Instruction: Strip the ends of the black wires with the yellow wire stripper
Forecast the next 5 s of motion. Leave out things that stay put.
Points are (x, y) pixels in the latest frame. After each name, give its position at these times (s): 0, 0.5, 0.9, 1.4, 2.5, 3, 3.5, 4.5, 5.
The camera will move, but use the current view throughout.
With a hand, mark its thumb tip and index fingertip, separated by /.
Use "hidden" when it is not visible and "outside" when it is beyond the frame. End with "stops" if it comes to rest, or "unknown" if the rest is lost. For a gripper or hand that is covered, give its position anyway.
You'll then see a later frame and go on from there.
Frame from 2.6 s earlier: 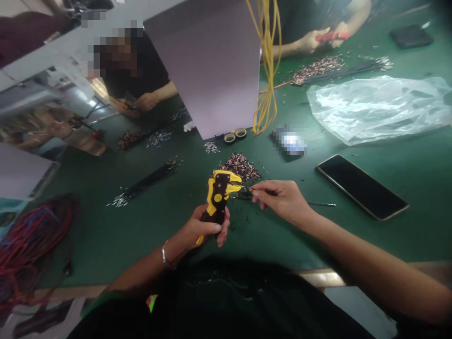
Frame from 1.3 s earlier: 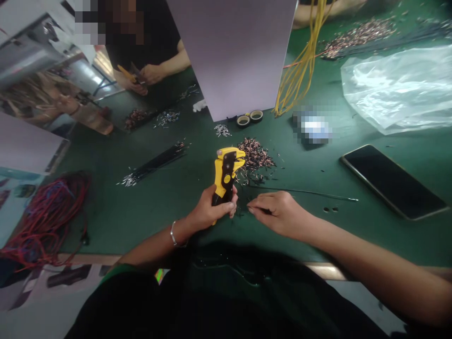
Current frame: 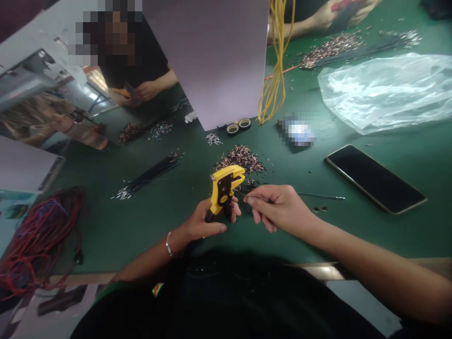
short black wire with metal tip: (257, 208) (259, 218) (263, 215) (263, 219) (263, 218) (259, 204) (267, 184) stops
left hand: (230, 229)/(237, 203) (232, 230)/(239, 207) (228, 228)/(236, 203) (233, 230)/(240, 212) (233, 221)/(229, 220) (227, 220)/(230, 206) (215, 230)/(238, 214) (218, 233)/(235, 221) (224, 231)/(233, 222)
right hand: (245, 202)/(248, 211) (241, 206)/(246, 217) (244, 205)/(248, 212) (243, 210)/(248, 218) (243, 209)/(247, 214) (246, 196)/(241, 200) (259, 184)/(254, 190) (254, 188)/(250, 193) (254, 187)/(250, 191)

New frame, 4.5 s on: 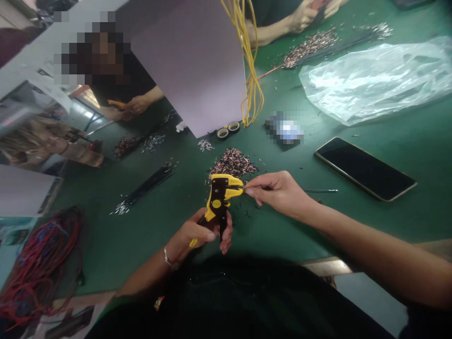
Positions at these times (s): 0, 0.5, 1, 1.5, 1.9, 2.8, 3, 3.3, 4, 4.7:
yellow and black wire stripper: (217, 203) (216, 203) (214, 203) (211, 203) (208, 200) (215, 192) (224, 185) (220, 187) (191, 204) (191, 215)
short black wire with metal tip: (256, 188) (255, 188) (255, 186) (251, 183) (238, 216) hidden hidden hidden (264, 171) hidden
left hand: (213, 240)/(230, 225) (219, 237)/(228, 227) (223, 235)/(225, 227) (223, 232)/(224, 222) (223, 225)/(221, 217) (231, 212)/(224, 204) (233, 203)/(227, 201) (239, 212)/(232, 200) (197, 240)/(211, 206) (190, 257)/(204, 217)
right hand: (245, 191)/(242, 196) (245, 190)/(242, 194) (244, 189)/(242, 193) (243, 189)/(241, 176) (223, 223)/(225, 224) (209, 220)/(217, 216) (213, 207)/(222, 209) (222, 208)/(231, 214) (268, 167)/(261, 165) (263, 175)/(260, 176)

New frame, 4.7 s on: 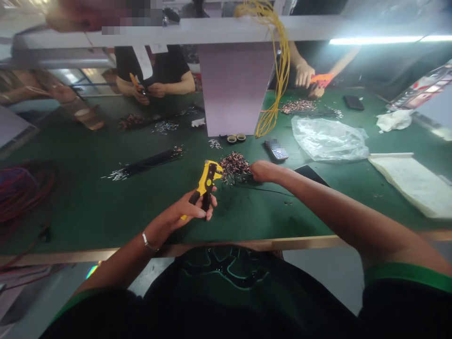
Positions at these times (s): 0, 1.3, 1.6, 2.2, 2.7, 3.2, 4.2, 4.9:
yellow and black wire stripper: (207, 185) (218, 172) (218, 171) (217, 169) (218, 170) (212, 169) (217, 176) (215, 175)
short black wire with metal tip: hidden (242, 168) (245, 166) (252, 160) (246, 168) (244, 183) (249, 174) (250, 176)
left hand: (201, 215)/(214, 190) (208, 198)/(226, 185) (208, 197)/(226, 185) (208, 192)/(225, 180) (208, 194)/(226, 183) (204, 195)/(221, 181) (211, 202)/(227, 181) (206, 200)/(223, 180)
right hand: (257, 177)/(253, 178) (238, 172)/(241, 169) (238, 170)/(238, 173) (248, 164)/(248, 166) (238, 173)/(240, 174) (236, 186)/(237, 188) (244, 174)/(242, 178) (247, 176)/(240, 179)

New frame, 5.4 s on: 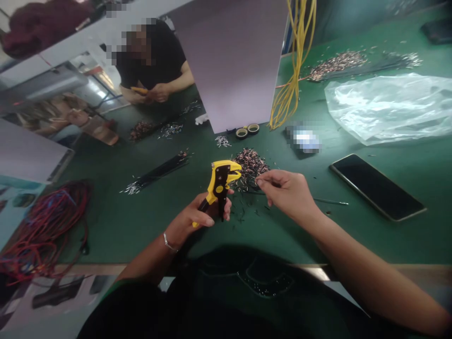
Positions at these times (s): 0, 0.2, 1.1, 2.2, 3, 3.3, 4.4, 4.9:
yellow and black wire stripper: (219, 189) (220, 190) (224, 193) (227, 198) (226, 196) stops
short black wire with metal tip: (266, 182) (266, 183) (255, 206) (254, 212) (256, 209) (254, 205) (259, 185) (260, 186)
left hand: (211, 224)/(231, 193) (211, 224)/(232, 194) (218, 229)/(235, 200) (227, 229)/(236, 209) (232, 219)/(229, 213) (232, 218)/(231, 210) (215, 228)/(236, 215) (219, 227)/(233, 217)
right hand: (260, 181)/(256, 185) (260, 183)/(256, 186) (245, 201)/(245, 207) (244, 205)/(245, 211) (243, 204)/(246, 208) (244, 201)/(246, 205) (252, 185)/(248, 187) (252, 186)/(250, 189)

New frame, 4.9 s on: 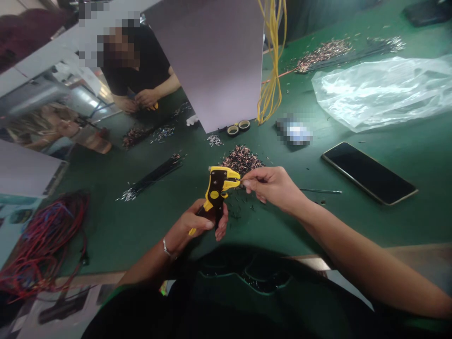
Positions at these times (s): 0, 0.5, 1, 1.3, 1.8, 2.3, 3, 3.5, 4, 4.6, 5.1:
yellow and black wire stripper: (215, 195) (215, 195) (211, 193) (203, 183) (198, 180) (205, 184) (212, 191) (220, 195) (220, 196) (219, 195) (218, 191)
short black wire with metal tip: (251, 182) (251, 182) (250, 182) (252, 186) (245, 200) (247, 193) (246, 191) (244, 201) (242, 204) (243, 203) (247, 191)
left hand: (212, 227)/(226, 215) (219, 225)/(226, 217) (218, 222)/(223, 213) (207, 212)/(216, 197) (204, 210)/(214, 190) (213, 214)/(220, 194) (216, 225)/(228, 196) (226, 228)/(234, 205) (229, 222)/(230, 208) (230, 216)/(225, 211) (224, 217)/(227, 205)
right hand: (242, 182)/(242, 186) (242, 182)/(245, 185) (242, 182)/(245, 185) (242, 184)/(245, 186) (238, 202)/(238, 205) (239, 197)/(242, 200) (239, 186)/(242, 191) (234, 195)/(237, 203) (232, 199)/(238, 207) (234, 200)/(238, 205) (235, 189)/(235, 193)

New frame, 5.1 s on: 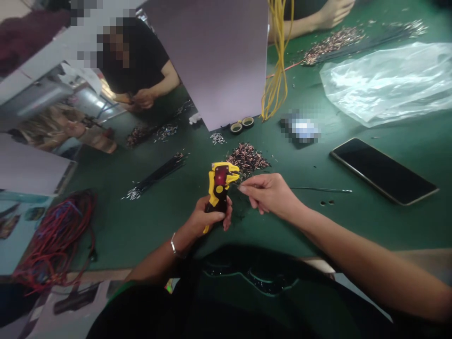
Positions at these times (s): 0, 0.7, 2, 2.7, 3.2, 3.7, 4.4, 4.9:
short black wire with metal tip: (248, 190) (248, 181) (249, 183) (250, 181) stops
left hand: (225, 217)/(228, 204) (213, 222)/(227, 211) (209, 225)/(226, 214) (221, 220)/(222, 214) (225, 219)/(228, 212) (217, 226)/(233, 204) (215, 228)/(232, 210) (220, 227)/(229, 214)
right hand: (236, 188)/(236, 192) (241, 181)/(237, 185) (240, 185)/(244, 189) (239, 183)/(244, 187) (240, 183)/(245, 186) stops

